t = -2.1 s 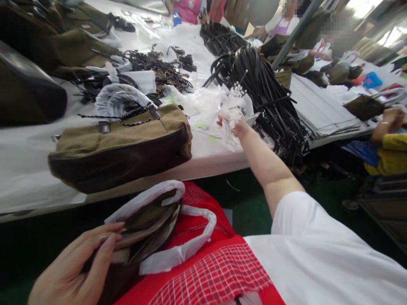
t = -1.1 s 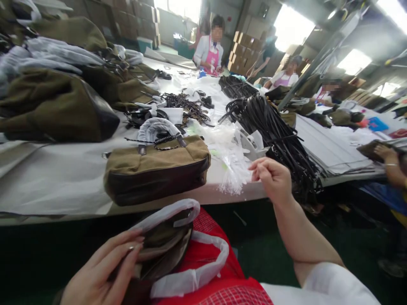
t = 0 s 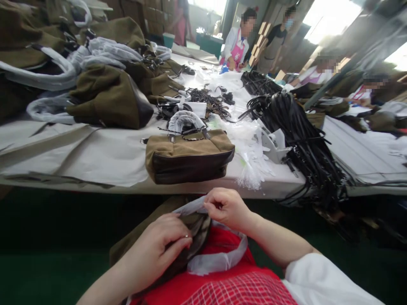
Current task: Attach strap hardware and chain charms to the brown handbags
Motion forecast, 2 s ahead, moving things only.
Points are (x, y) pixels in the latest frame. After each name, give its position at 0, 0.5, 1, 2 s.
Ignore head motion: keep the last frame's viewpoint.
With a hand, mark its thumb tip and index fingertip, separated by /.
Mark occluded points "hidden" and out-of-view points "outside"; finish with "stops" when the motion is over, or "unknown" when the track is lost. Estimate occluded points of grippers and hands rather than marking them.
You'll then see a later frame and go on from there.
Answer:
brown handbag with white-wrapped handles: (169, 241) (181, 230) (180, 232) (163, 239)
bundle of clear plastic tag fasteners: (252, 165) (251, 158) (250, 154) (250, 154)
single clear plastic tag fastener: hidden hidden (250, 152) (175, 224)
left hand: (190, 238)/(189, 249) (182, 237)/(182, 244) (182, 227)/(184, 237) (158, 210)/(165, 216)
right hand: (207, 206)/(210, 214) (247, 163)/(249, 162) (244, 156)/(238, 151) (185, 221)/(187, 226)

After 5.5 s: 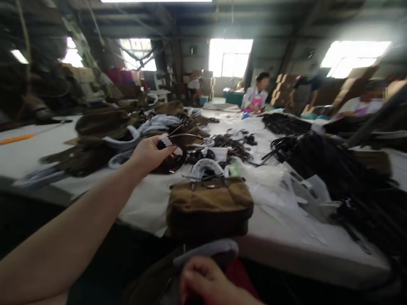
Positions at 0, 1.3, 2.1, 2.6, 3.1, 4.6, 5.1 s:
brown handbag with white-wrapped handles: (175, 275) (175, 275) (175, 275) (192, 298) outside hidden outside
coiled black strap with metal clasps: (170, 154) outside outside outside outside hidden outside
single clear plastic tag fastener: hidden outside hidden hidden (181, 298) hidden outside
left hand: (178, 148)/(172, 151) outside outside (201, 297)/outside outside unknown

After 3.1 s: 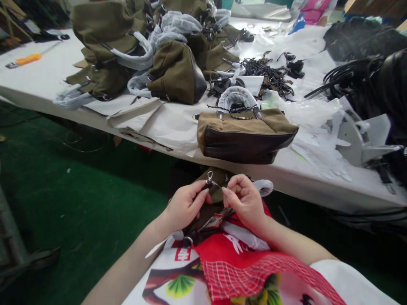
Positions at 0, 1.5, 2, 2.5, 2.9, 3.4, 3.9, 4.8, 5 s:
brown handbag with white-wrapped handles: (213, 202) hidden (210, 198) (217, 195) (216, 194) (217, 193) (216, 195) (211, 192) (211, 191)
coiled black strap with metal clasps: (194, 216) hidden (191, 232) (197, 228) (199, 229) (199, 228) (198, 228) (206, 226) hidden
single clear plastic tag fastener: (218, 186) hidden (228, 198) (227, 197) (229, 198) (227, 194) (225, 191) (232, 206) (233, 207)
right hand: (223, 189)/(230, 188) (236, 215)/(235, 213) (237, 195)/(238, 197) (253, 207)/(247, 197) (239, 228)/(231, 224) (240, 233)/(233, 223) (230, 238)/(229, 232) (234, 212)/(233, 215) (234, 213)/(234, 218)

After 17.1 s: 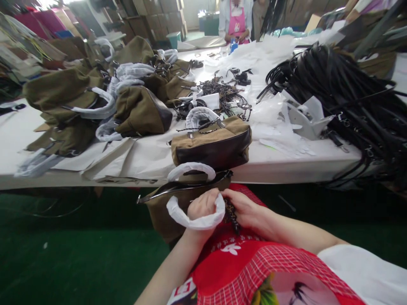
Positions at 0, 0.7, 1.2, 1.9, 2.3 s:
brown handbag with white-wrapped handles: (181, 203) (171, 215) hidden (208, 163) (212, 151)
braided black chain charm: (231, 215) (218, 220) (202, 214) (204, 144) (203, 140)
left hand: (217, 201)/(220, 192) (203, 195)/(207, 196) (144, 172)/(162, 148) (192, 153)/(195, 148) (189, 155)/(194, 150)
right hand: (217, 196)/(220, 199) (225, 186)/(224, 184) (185, 173)/(197, 176) (209, 134)/(214, 122) (205, 135)/(212, 132)

